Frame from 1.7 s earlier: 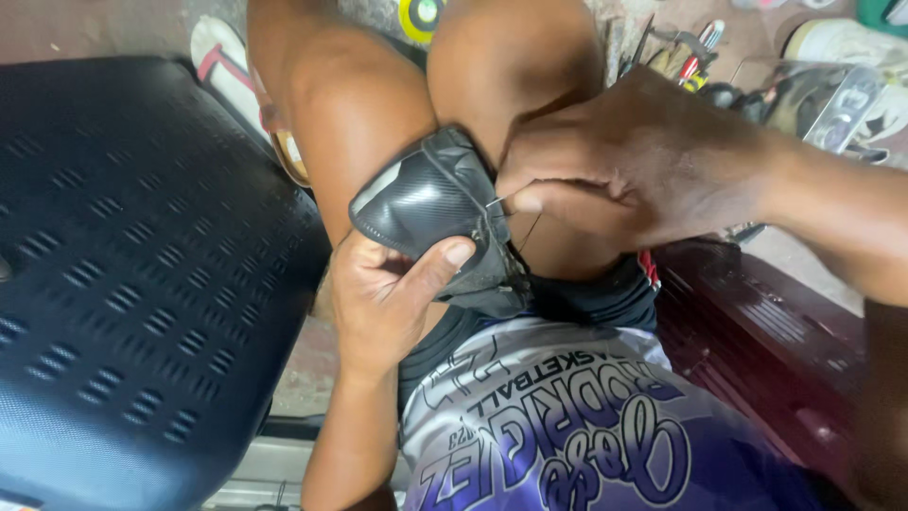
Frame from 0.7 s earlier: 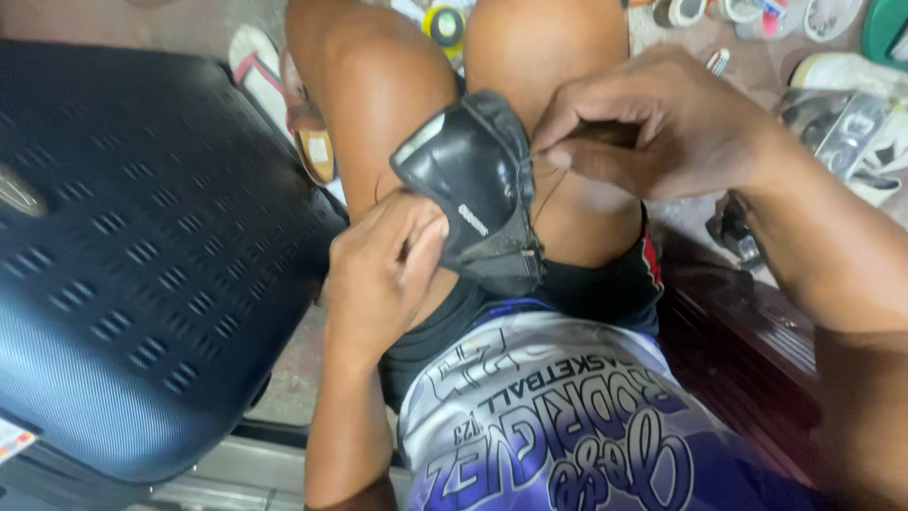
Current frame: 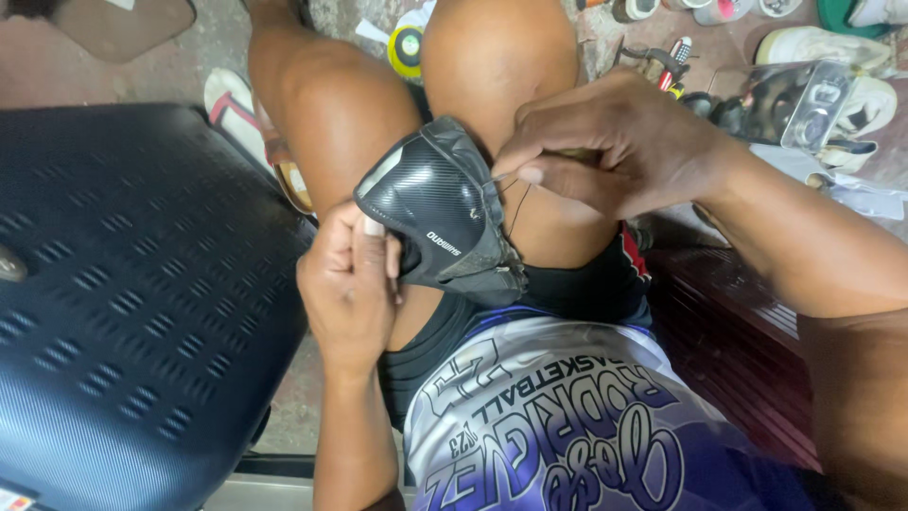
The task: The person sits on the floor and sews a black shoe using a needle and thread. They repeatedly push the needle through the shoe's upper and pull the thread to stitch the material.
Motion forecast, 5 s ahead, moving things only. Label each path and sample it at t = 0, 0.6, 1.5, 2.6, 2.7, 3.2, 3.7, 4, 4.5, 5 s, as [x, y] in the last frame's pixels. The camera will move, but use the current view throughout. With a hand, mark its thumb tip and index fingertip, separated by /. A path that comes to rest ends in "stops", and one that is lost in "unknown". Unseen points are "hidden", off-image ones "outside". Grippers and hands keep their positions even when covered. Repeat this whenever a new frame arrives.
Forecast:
black cycling shoe: [440, 210] [441, 208] [428, 202] [435, 209] [431, 200] [476, 194] stops
wooden-handled sewing awl: [546, 160] [514, 174] [483, 176] [566, 129] [601, 113] [611, 145] [557, 196] [615, 175] hidden hidden
black thread: [516, 210] [521, 212] [520, 206] [528, 193] [516, 156] [521, 158] [544, 178] [529, 210] [549, 134] [521, 133]
left hand: [376, 223]/[390, 230] [410, 219]/[427, 232] [407, 216]/[425, 228] [408, 222]/[415, 228] [396, 223]/[400, 224] [519, 207]/[497, 186] [459, 172]/[443, 148] [498, 212]/[506, 111] [531, 231]/[467, 93] [530, 222]/[455, 74]
right hand: [525, 167]/[501, 168] [531, 179]/[504, 170] [506, 176]/[501, 161] [525, 169]/[579, 116] [540, 138]/[602, 110] [550, 171]/[616, 143] [513, 224]/[503, 166] [536, 198]/[542, 188] unknown

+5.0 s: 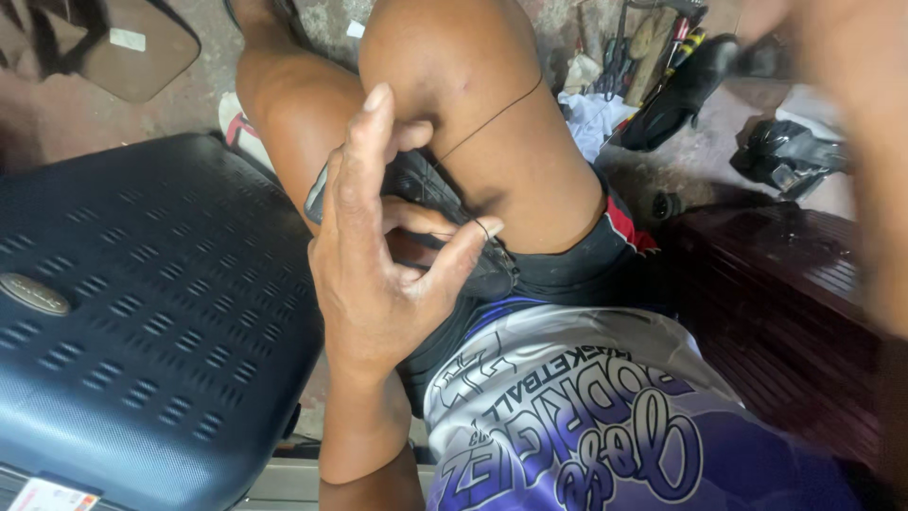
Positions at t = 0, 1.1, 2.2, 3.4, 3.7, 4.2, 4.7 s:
black cycling shoe: [423, 196] [407, 206] [396, 204] [401, 207] [393, 205] [400, 211] [428, 197]
wooden-handled sewing awl: hidden [493, 157] [484, 168] [534, 146] [502, 150] [447, 157] [459, 168]
black thread: [490, 121] [368, 245] [376, 254] [469, 169] [500, 37] [493, 59] [512, 76]
left hand: [492, 215]/[366, 85] [326, 260]/[328, 310] [319, 282]/[320, 333] [382, 242]/[365, 217] [390, 223]/[384, 201] [398, 237]/[389, 267] [414, 200]/[410, 150]
right hand: [767, 15]/outside [440, 213]/[441, 126] [432, 219]/[429, 128] [482, 171]/[502, 161] [438, 133]/[460, 158] [401, 157]/[431, 167] [593, 113]/[564, 129]

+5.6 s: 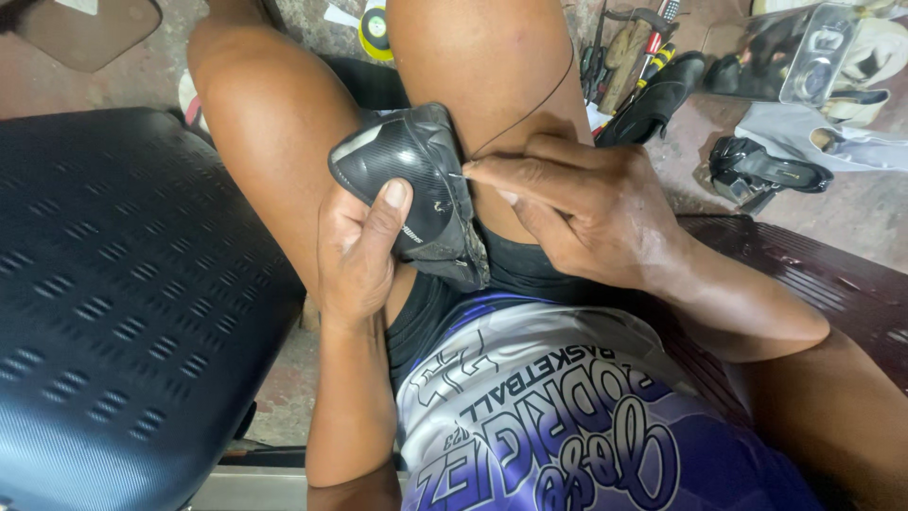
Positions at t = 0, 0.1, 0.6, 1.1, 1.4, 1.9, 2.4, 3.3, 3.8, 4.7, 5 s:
black cycling shoe: [420, 187] [419, 185] [399, 165] [379, 152] [374, 146] [381, 179] [443, 175] [459, 173] [440, 171] [424, 149] [414, 150]
wooden-handled sewing awl: [463, 175] [460, 173] [449, 159] [443, 161] [440, 162] [482, 164] [564, 137] [583, 134] [560, 137] [484, 156] [471, 152]
black thread: [536, 108] [536, 108] [536, 108] [536, 108] [536, 108] [536, 108] [536, 108] [369, 223] hidden hidden hidden
left hand: [411, 189]/[406, 134] [413, 190]/[407, 135] [409, 180]/[415, 125] [396, 169]/[428, 156] [400, 168]/[436, 170] [386, 215]/[403, 227] [334, 248]/[356, 232] [344, 255]/[334, 254] [409, 203]/[410, 194] [419, 160]/[418, 140] [417, 183]/[416, 166]
right hand: [512, 193]/[475, 165] [511, 189]/[473, 160] [523, 157]/[491, 153] [501, 141]/[474, 150] [483, 157]/[483, 160] [501, 174]/[483, 159] [548, 153]/[542, 140] [557, 149]/[552, 142] [528, 161]/[513, 152] [508, 164]/[501, 149] [483, 154]/[486, 139]

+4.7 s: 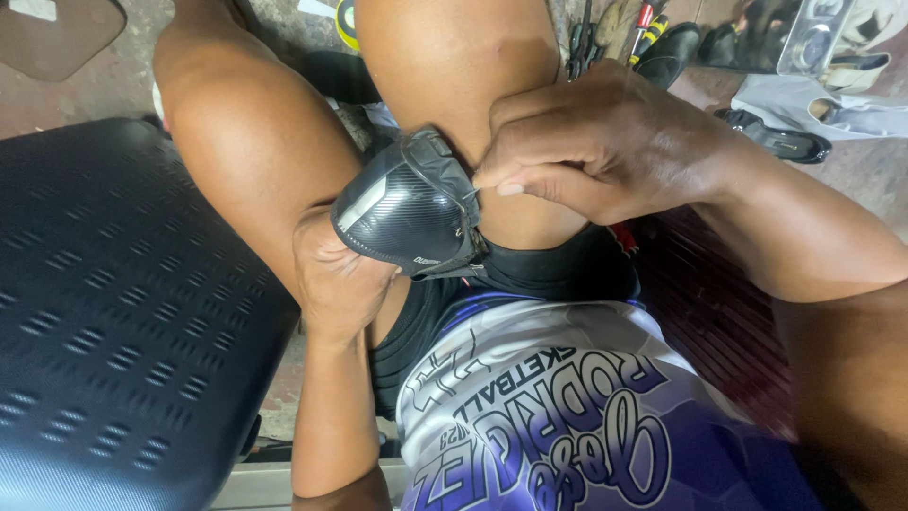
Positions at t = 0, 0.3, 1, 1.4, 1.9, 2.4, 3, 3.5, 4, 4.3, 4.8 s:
black cycling shoe: [411, 206] [401, 200] [403, 207] [387, 217] [336, 217] [336, 217] [336, 217] [336, 217] [336, 217] [384, 221] [357, 231]
wooden-handled sewing awl: [475, 190] [461, 185] [472, 182] [575, 118] [552, 171] [513, 213] hidden hidden [466, 227] [528, 193] [464, 195]
black thread: hidden hidden hidden [467, 163] [476, 196] [463, 222] [448, 256] [521, 145] [478, 268] [463, 164] [329, 256]
left hand: [407, 197]/[405, 177] [407, 216]/[405, 199] [403, 235]/[404, 226] [351, 248]/[360, 241] [472, 235]/[443, 223] [396, 240]/[368, 236] [481, 242]/[402, 159] [488, 250]/[383, 151] [451, 260]/[370, 195] [334, 253]/[346, 234] [266, 277]/[262, 334]
right hand: [501, 198]/[492, 183] [473, 187]/[476, 172] [471, 217]/[534, 146] [510, 169]/[576, 114] [508, 210]/[581, 163] [463, 283]/[442, 179] [447, 244]/[453, 222] unknown

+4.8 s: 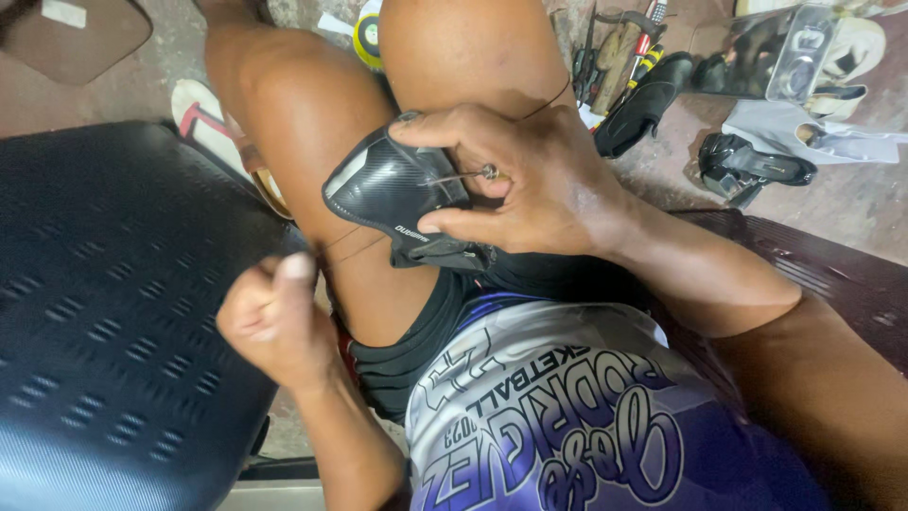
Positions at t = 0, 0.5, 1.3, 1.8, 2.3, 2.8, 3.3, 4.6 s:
black cycling shoe: [397, 192] [393, 189] [398, 206] [351, 202] [389, 199] [405, 202] [398, 188] [368, 186]
wooden-handled sewing awl: [488, 173] [506, 161] [536, 145] [381, 206] [552, 19] [442, 181] [435, 171] [406, 172]
black thread: [352, 244] [473, 136] [478, 177] [470, 92] [492, 66] stops
left hand: [294, 257]/[285, 313] [355, 236]/[335, 227] [361, 254]/[356, 252] [373, 243]/[362, 274] [377, 200]/[379, 190] [384, 198]/[396, 190] [388, 197]/[396, 190] [410, 215]/[403, 198]
right hand: [438, 228]/[411, 129] [472, 228]/[450, 92] [483, 175]/[510, 176] [374, 208]/[394, 198] [552, 59]/[524, 84] [491, 179]/[452, 164] [491, 176]/[449, 159] [460, 158]/[417, 152]

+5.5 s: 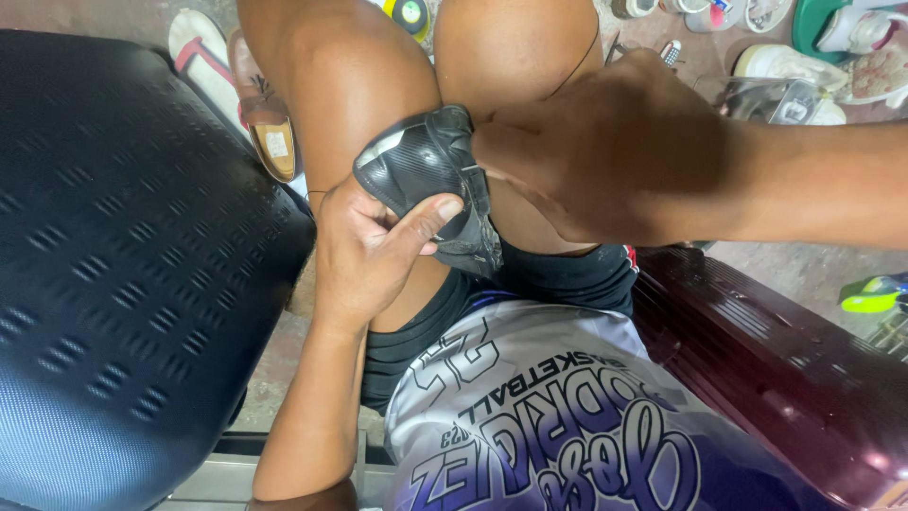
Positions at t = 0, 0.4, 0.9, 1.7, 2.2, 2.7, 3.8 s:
black cycling shoe: [433, 177] [427, 173] [419, 168] [516, 179] [509, 183] [505, 192] [562, 182]
wooden-handled sewing awl: [472, 168] hidden hidden [619, 153] [619, 149] [624, 168] [632, 189]
black thread: [582, 60] [582, 60] [582, 60] [582, 60] [582, 60] [428, 260] [403, 174]
left hand: [455, 202]/[448, 188] [452, 200]/[442, 182] [456, 200]/[446, 185] [483, 241]/[469, 210] [456, 250]/[443, 229] [398, 276]/[396, 274] [518, 218]/[501, 224]
right hand: [522, 176]/[522, 162] [514, 171]/[522, 162] [501, 184]/[512, 179] [579, 164]/[597, 160] [573, 162]/[600, 162] [579, 172]/[594, 164] [643, 198]/[638, 184]

